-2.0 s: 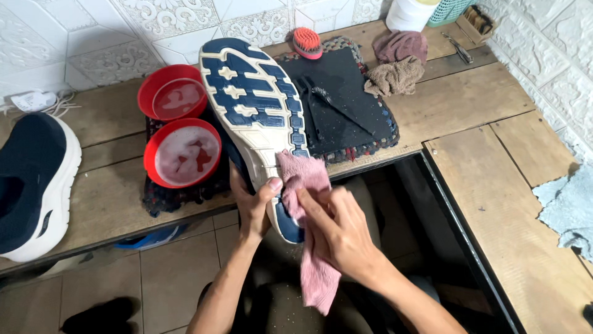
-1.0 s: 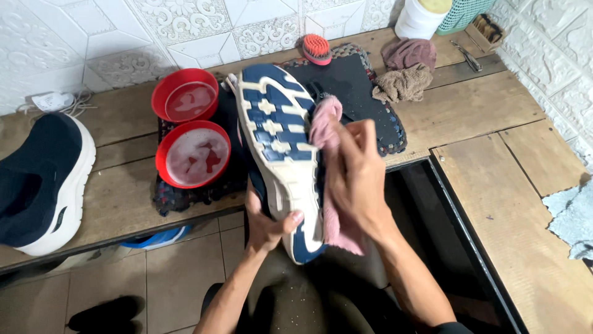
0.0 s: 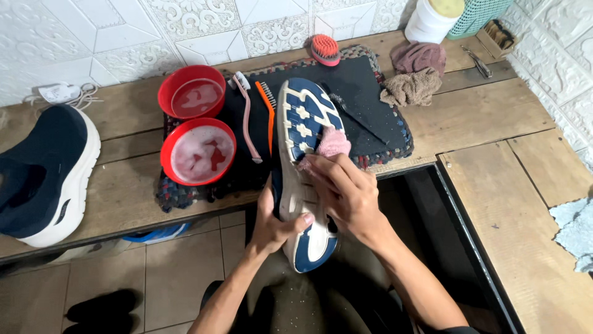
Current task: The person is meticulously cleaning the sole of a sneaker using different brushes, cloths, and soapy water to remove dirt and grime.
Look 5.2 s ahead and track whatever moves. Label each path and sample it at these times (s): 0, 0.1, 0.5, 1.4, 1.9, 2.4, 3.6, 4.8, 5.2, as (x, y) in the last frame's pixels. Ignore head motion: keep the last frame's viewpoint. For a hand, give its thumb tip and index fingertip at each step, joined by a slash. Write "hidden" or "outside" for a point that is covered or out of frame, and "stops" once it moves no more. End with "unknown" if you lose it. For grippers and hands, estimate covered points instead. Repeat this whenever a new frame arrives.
navy sneaker with white and blue sole: (304, 172) (302, 173) (293, 174) (280, 157) (257, 131) (248, 122) (255, 121) (273, 134) (283, 135)
pink cloth: (330, 150) (326, 152) (329, 154) (332, 188) (345, 212) (353, 225) (309, 204) (317, 229) (411, 200)
left hand: (313, 214)/(281, 160) (310, 215)/(279, 162) (308, 217)/(275, 164) (283, 197)/(254, 147) (265, 166)/(240, 132) (254, 157)/(233, 123) (269, 167)/(243, 131) (274, 173)/(259, 135) (277, 179)/(265, 132)
right hand: (314, 171)/(307, 169) (318, 170)/(310, 170) (314, 172)/(308, 170) (314, 175)/(308, 165) (332, 180)/(321, 177) (353, 192)/(339, 194) (309, 224)/(304, 223) (338, 227)/(334, 223) (438, 171)/(425, 171)

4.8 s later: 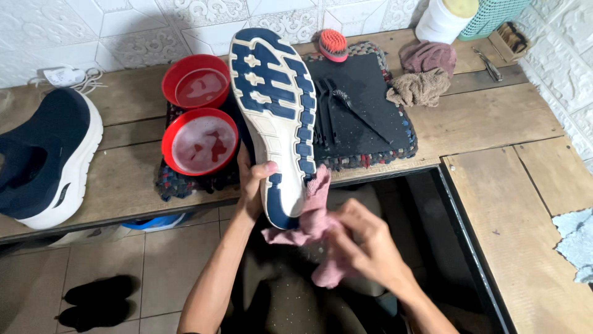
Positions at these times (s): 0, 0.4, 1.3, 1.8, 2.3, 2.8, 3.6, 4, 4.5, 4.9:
navy sneaker with white and blue sole: (275, 127) (285, 128) (300, 154) (285, 159) (294, 159) (282, 199) (270, 207) (269, 208) (275, 216) (263, 212)
pink cloth: (315, 225) (412, 201) (503, 153) stops
black scrubbing brush: (332, 112) (332, 112) (332, 112) (332, 112) (332, 112) (332, 112) (330, 106) (329, 103) (221, 111) (227, 98)
thin black brush with grey bristles: (359, 116) (359, 116) (359, 116) (359, 116) (359, 116) (359, 116) (292, 103) (285, 101) stops
left hand: (274, 166)/(261, 127) (277, 172)/(267, 124) (285, 195)/(283, 146) (278, 199)/(271, 152) (292, 205)/(287, 169) (264, 196)/(257, 163) (252, 200)/(247, 166) (252, 200)/(249, 167) (269, 215)/(274, 190) (240, 194)/(251, 168)
right hand: (336, 224)/(332, 220) (440, 172)/(427, 172) (453, 146)/(472, 118) (427, 307)/(402, 262) (310, 246)/(346, 177) (338, 184)/(349, 156) (297, 113)/(304, 116) (331, 107)/(341, 111) (242, 100)/(240, 101) (256, 99)/(247, 92)

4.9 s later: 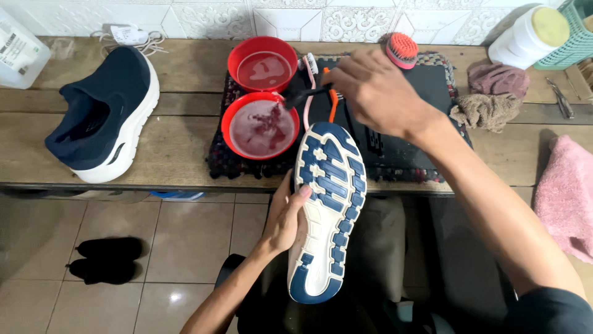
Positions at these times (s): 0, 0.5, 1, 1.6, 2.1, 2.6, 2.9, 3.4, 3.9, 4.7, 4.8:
navy sneaker with white and blue sole: (326, 212) (365, 207) (367, 201) (356, 201) (347, 208) (351, 203) (351, 209) (337, 233) (324, 221) (343, 205) (355, 210)
black scrubbing brush: (317, 91) (438, 175) (422, 196) (403, 200) (402, 214) (399, 207) (391, 197) (306, 121) (321, 122) (387, 197) (385, 186)
left hand: (309, 190)/(317, 165) (358, 170)/(367, 154) (364, 165)/(362, 146) (349, 158)/(347, 139) (349, 166)/(347, 147) (354, 169)/(354, 153) (354, 170)/(344, 151) (328, 183)/(339, 169) (309, 167)/(324, 158) (361, 160)/(350, 137) (361, 165)/(351, 141)
right hand: (338, 95)/(331, 87) (404, 201)/(433, 179) (403, 192)/(427, 184) (410, 208)/(389, 203) (413, 215)/(389, 212) (414, 219)/(391, 216) (402, 204)/(386, 203) (315, 119)/(312, 114) (344, 133)/(329, 124) (384, 203)/(378, 197) (383, 199)/(376, 193)

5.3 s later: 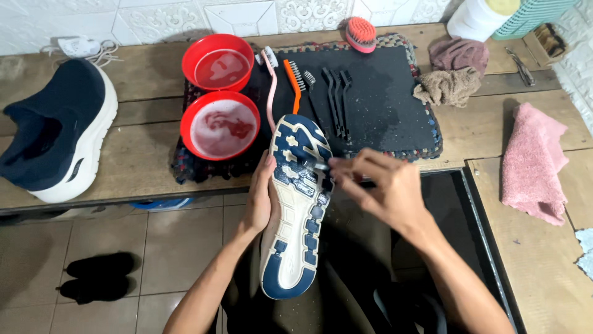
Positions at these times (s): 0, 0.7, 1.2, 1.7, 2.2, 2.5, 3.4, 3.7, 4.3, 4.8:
navy sneaker with white and blue sole: (297, 204) (291, 219) (322, 211) (320, 198) (313, 197) (315, 200) (292, 216) (293, 205) (324, 216) (331, 216)
black scrubbing brush: (336, 171) (235, 96) (332, 190) (344, 193) (341, 194) (341, 182) (239, 100) (299, 128) (342, 169) (343, 171)
left hand: (275, 157)/(277, 143) (254, 166)/(280, 154) (301, 149)/(313, 134) (303, 150)/(310, 132) (288, 147)/(299, 137) (288, 151)/(302, 143) (256, 171)/(275, 159) (255, 162)/(268, 152) (301, 162)/(311, 143) (308, 167)/(317, 145)
right hand: (337, 173)/(331, 167) (259, 101)/(244, 93) (338, 199)/(332, 196) (344, 197)/(341, 198) (348, 200)/(346, 198) (348, 192)/(344, 190) (253, 99)/(248, 96) (298, 129)/(306, 128) (344, 169)/(357, 177) (351, 172)/(362, 180)

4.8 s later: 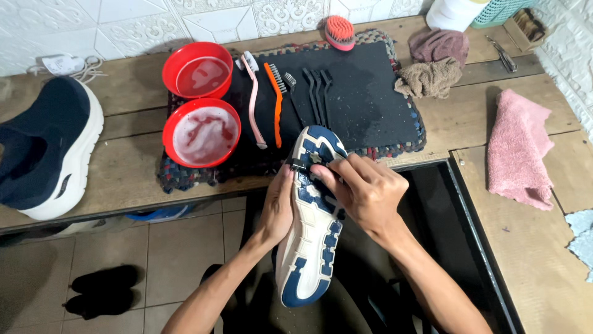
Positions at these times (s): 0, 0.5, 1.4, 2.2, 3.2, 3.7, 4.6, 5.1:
navy sneaker with white and blue sole: (311, 215) (309, 210) (302, 206) (284, 206) (275, 203) (291, 202) (291, 214) (287, 214)
black scrubbing brush: (319, 170) (323, 167) (319, 170) (331, 116) (295, 157) (325, 162) (333, 143) (258, 89)
left hand: (285, 168)/(295, 146) (284, 167)/(294, 145) (270, 162)/(288, 145) (246, 162)/(258, 147) (281, 187)/(274, 147) (304, 190)/(299, 149) (298, 203)/(301, 166) (289, 210)/(292, 170)
right hand: (325, 170)/(339, 178) (324, 171)/(339, 178) (324, 171)/(338, 177) (331, 128)/(338, 124) (299, 155)/(294, 154) (336, 163)/(321, 164) (307, 161)/(324, 154) (276, 95)/(270, 83)

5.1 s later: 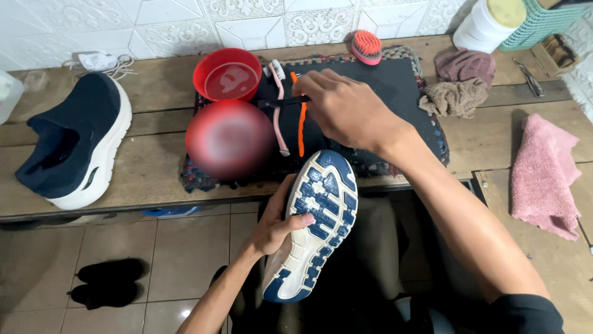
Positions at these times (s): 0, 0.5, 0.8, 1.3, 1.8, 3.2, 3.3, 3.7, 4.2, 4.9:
navy sneaker with white and blue sole: (312, 225) (289, 225) (293, 217) (317, 223) (316, 226) (322, 222) (326, 220) (312, 214) (320, 216) (315, 252)
black scrubbing brush: (293, 100) (255, 105) (325, 138) (353, 167) (356, 173) (352, 166) (347, 161) (354, 167) (355, 170) (382, 155)
left hand: (315, 221)/(319, 181) (292, 219)/(297, 178) (297, 210)/(300, 170) (324, 218)/(321, 176) (324, 220)/(322, 180) (327, 216)/(322, 176) (325, 215)/(319, 175) (321, 211)/(311, 171) (326, 207)/(322, 170) (319, 231)/(322, 201)
right hand: (309, 107)/(305, 96) (272, 110)/(266, 107) (327, 143)/(319, 144) (355, 179)/(353, 178) (356, 184)/(355, 180) (361, 148)/(368, 176) (361, 144)/(366, 175) (363, 146)/(365, 175) (368, 147)/(374, 174) (352, 167)/(371, 177)

